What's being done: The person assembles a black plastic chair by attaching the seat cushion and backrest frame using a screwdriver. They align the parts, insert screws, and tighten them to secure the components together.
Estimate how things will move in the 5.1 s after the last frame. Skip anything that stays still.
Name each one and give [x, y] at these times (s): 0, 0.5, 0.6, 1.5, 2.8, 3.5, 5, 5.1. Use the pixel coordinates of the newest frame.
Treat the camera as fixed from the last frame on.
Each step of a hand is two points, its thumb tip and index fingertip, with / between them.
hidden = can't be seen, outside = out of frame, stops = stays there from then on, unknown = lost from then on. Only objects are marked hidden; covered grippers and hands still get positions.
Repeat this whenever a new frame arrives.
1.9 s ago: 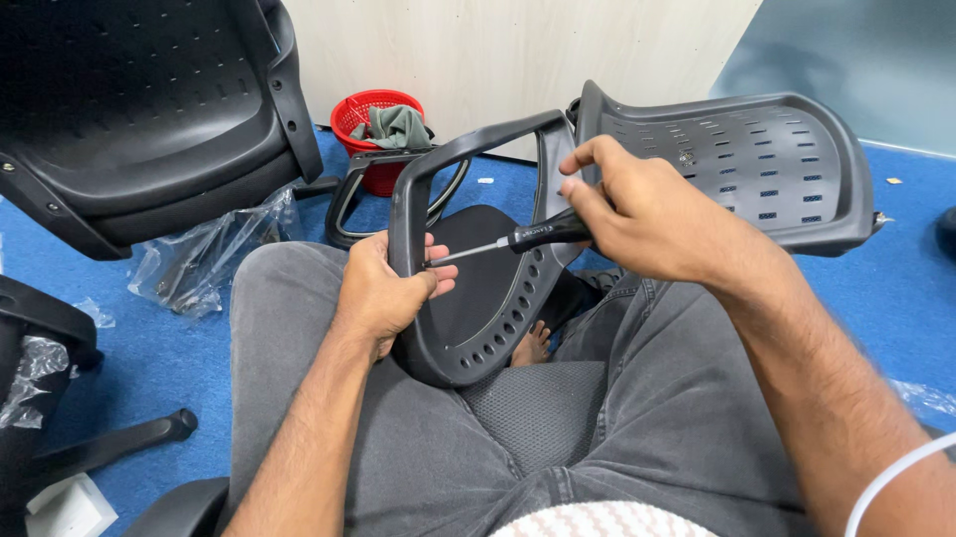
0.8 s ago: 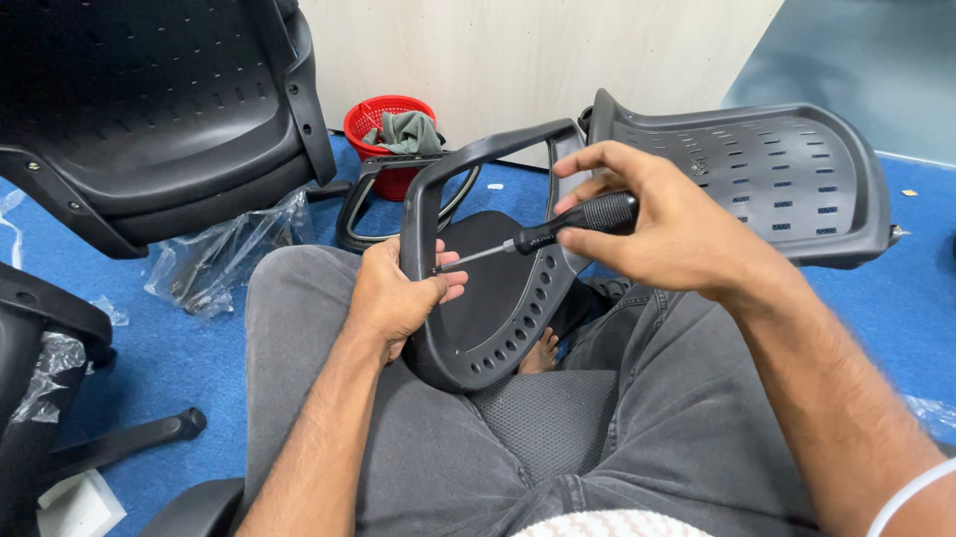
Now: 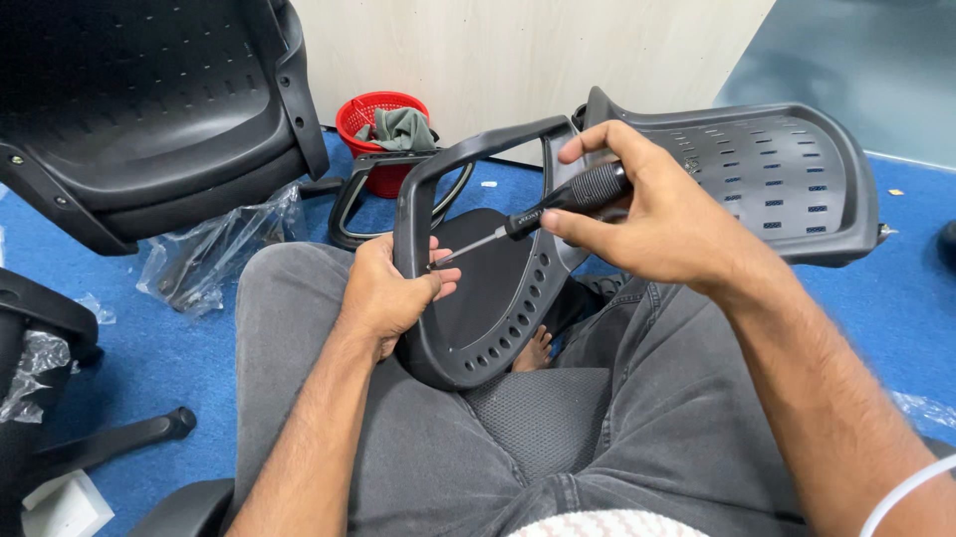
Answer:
black plastic chair armrest frame: [539, 280] [539, 281] [540, 280] [541, 285] [540, 286] [535, 289] [523, 291] [526, 291]
black-handled screwdriver: [544, 213] [548, 222] [543, 219] [540, 214] [549, 222] [620, 205] [630, 211] [630, 208]
right hand: [553, 206]/[570, 177] [566, 190]/[573, 198] [560, 190]/[564, 177] [542, 215]/[540, 156] [565, 198]/[573, 190] [656, 179]/[670, 187] [632, 209]/[643, 214] [634, 213]/[638, 219]

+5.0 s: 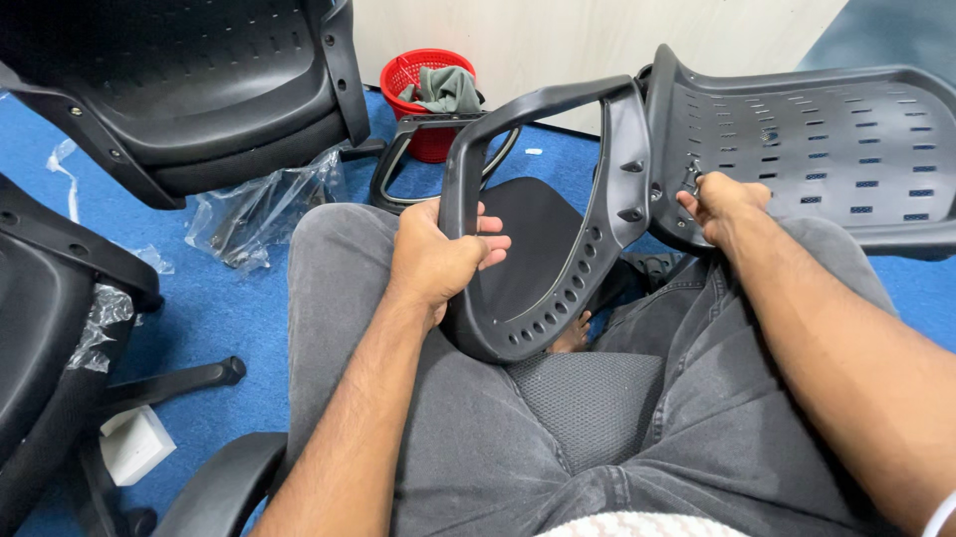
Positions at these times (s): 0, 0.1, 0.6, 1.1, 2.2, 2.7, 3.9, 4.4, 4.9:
black-handled screwdriver: [701, 182] [701, 179] [705, 177] [699, 176] [727, 172] [720, 171] [720, 176] [730, 168] [794, 143]
right hand: [703, 180]/[716, 186] [706, 185]/[708, 192] [717, 173]/[704, 191] [696, 182]/[707, 189] [716, 176]/[740, 170] [713, 184]/[731, 168] [748, 171]/[750, 180] [762, 166]/[762, 173] [848, 144]/[825, 157]

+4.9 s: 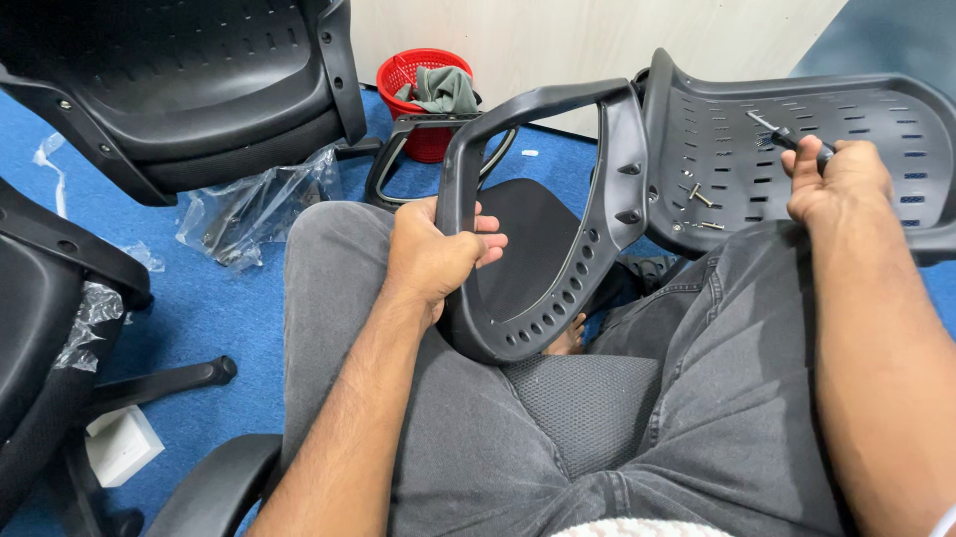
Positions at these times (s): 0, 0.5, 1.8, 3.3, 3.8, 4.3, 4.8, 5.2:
black plastic chair armrest frame: [586, 261] [596, 263] [597, 242] [553, 288] [551, 265] [549, 252] [587, 265] [584, 216]
black-handled screwdriver: [790, 142] [743, 124] [504, 265] [468, 273] [511, 281] [492, 249] [524, 246] [521, 240]
left hand: [480, 244]/[478, 207] [470, 222]/[477, 222] [489, 206]/[482, 231] [462, 235]/[478, 260] [480, 227]/[486, 244] [483, 220]/[492, 240] [524, 205]/[526, 222] [512, 203]/[509, 231]
right hand: [844, 143]/[821, 155] [792, 93]/[788, 120] [501, 238]/[489, 258] [627, 368]/[629, 371] [613, 368]/[614, 373] [626, 209]/[631, 217] [609, 206]/[603, 228] [516, 242]/[510, 277]

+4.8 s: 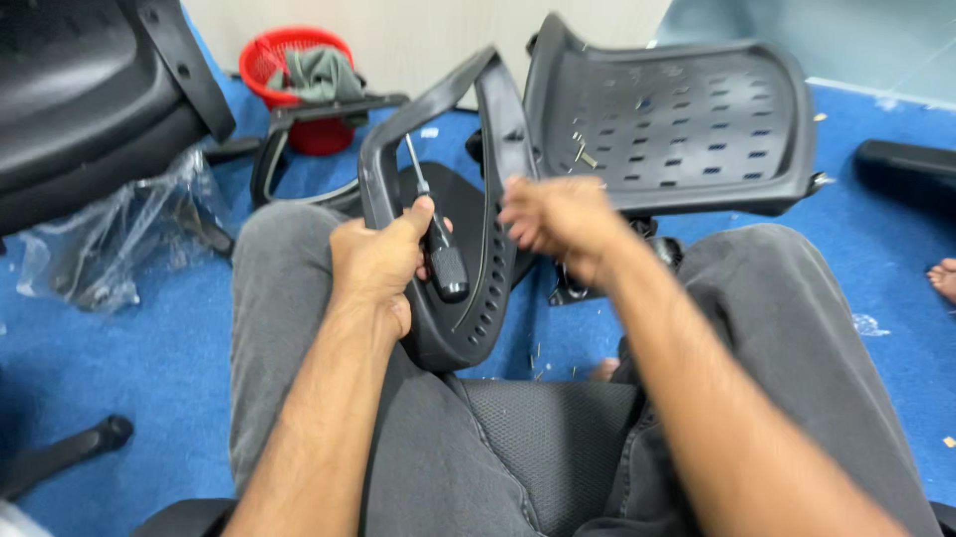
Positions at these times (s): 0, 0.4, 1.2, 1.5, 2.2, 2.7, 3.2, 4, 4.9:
black plastic chair armrest frame: [500, 246] [489, 199] [449, 214] [445, 158] [541, 173] [497, 229] [551, 244] [498, 281] [467, 259]
black-handled screwdriver: [436, 239] [432, 234] [498, 196] [493, 179] [585, 172] [542, 185] [505, 161] [522, 169] [540, 170]
left hand: [428, 198]/[433, 215] [416, 198]/[419, 227] [305, 222]/[334, 231] [261, 238]/[297, 229] [238, 134]/[286, 133] [357, 185]/[301, 132] [381, 209]/[342, 155] [445, 279]/[433, 216] [373, 239]/[368, 235]
right hand: [511, 186]/[511, 208] [427, 237]/[428, 273] [466, 215]/[511, 242] [464, 178]/[485, 219] [574, 241]/[568, 220] [543, 198]/[546, 209] [519, 166]/[514, 165] [507, 158]/[520, 160] [545, 150]/[555, 156]

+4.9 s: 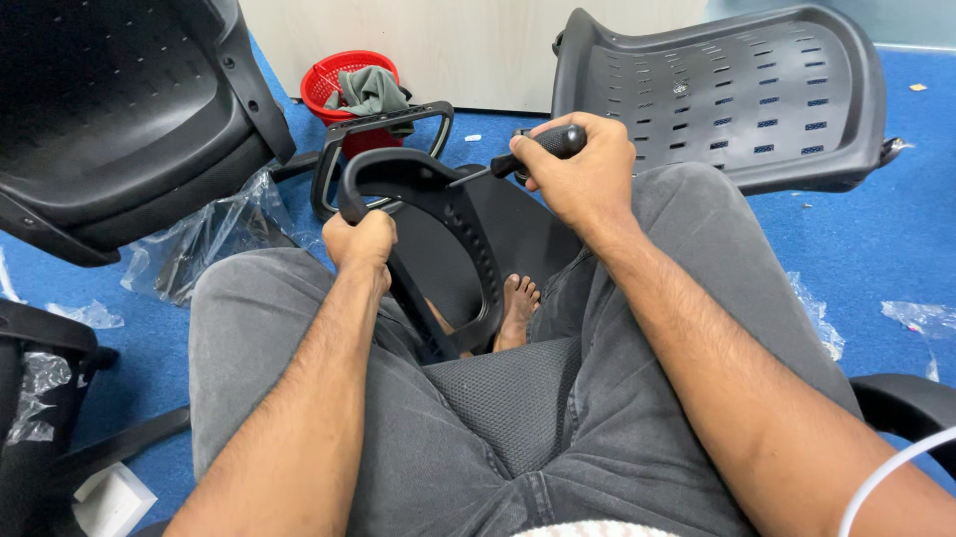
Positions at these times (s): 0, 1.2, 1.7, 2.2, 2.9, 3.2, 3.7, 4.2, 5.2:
black plastic chair armrest frame: [472, 246] [435, 280] [438, 280] [515, 267] [521, 285] [516, 285] [511, 282] [505, 278] [514, 280]
black-handled screwdriver: [515, 160] [439, 211] [435, 216] [431, 210] [431, 225] [440, 224] [450, 234] [456, 229] [441, 217]
left hand: [384, 227]/[380, 223] [406, 243]/[392, 226] [406, 239]/[392, 229] [408, 239]/[393, 230] [413, 234]/[397, 231] stops
right hand: [517, 140]/[530, 145] [446, 197]/[451, 198] [440, 202]/[448, 203] [437, 188]/[467, 208] [434, 220]/[436, 179] [452, 207]/[460, 191] [463, 213]/[465, 240] [472, 200]/[486, 220] [451, 198]/[479, 175]

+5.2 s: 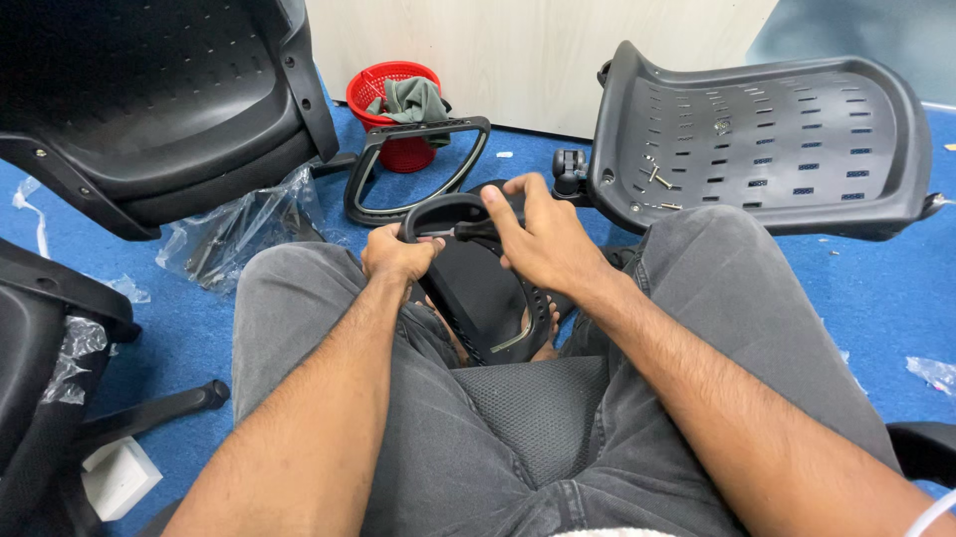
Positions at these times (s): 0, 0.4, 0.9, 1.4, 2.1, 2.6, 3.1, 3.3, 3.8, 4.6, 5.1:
black plastic chair armrest frame: [535, 297] [543, 303] [542, 304] [535, 287] [510, 265] [501, 258] [504, 257] [498, 257] stops
black-handled screwdriver: [474, 231] [463, 228] [465, 234] [480, 225] [570, 164] [671, 154] [671, 177] [674, 174] [665, 164] stops
left hand: [442, 244]/[428, 242] [439, 244]/[426, 240] [438, 243]/[424, 238] [435, 244]/[423, 238] [427, 240]/[414, 240] [442, 227]/[429, 222] [448, 229]/[432, 225] [446, 228]/[433, 224] [440, 228]/[425, 225] [438, 233]/[424, 231] [436, 235]/[425, 234]
right hand: [485, 214]/[511, 194] [472, 217]/[498, 186] [473, 224]/[489, 205] [490, 225]/[500, 208] [591, 161]/[598, 149] [692, 147]/[702, 160] [693, 169]/[685, 179] [692, 175]/[695, 177] [683, 154]/[694, 166] [702, 152]/[687, 164] [692, 157]/[687, 166]

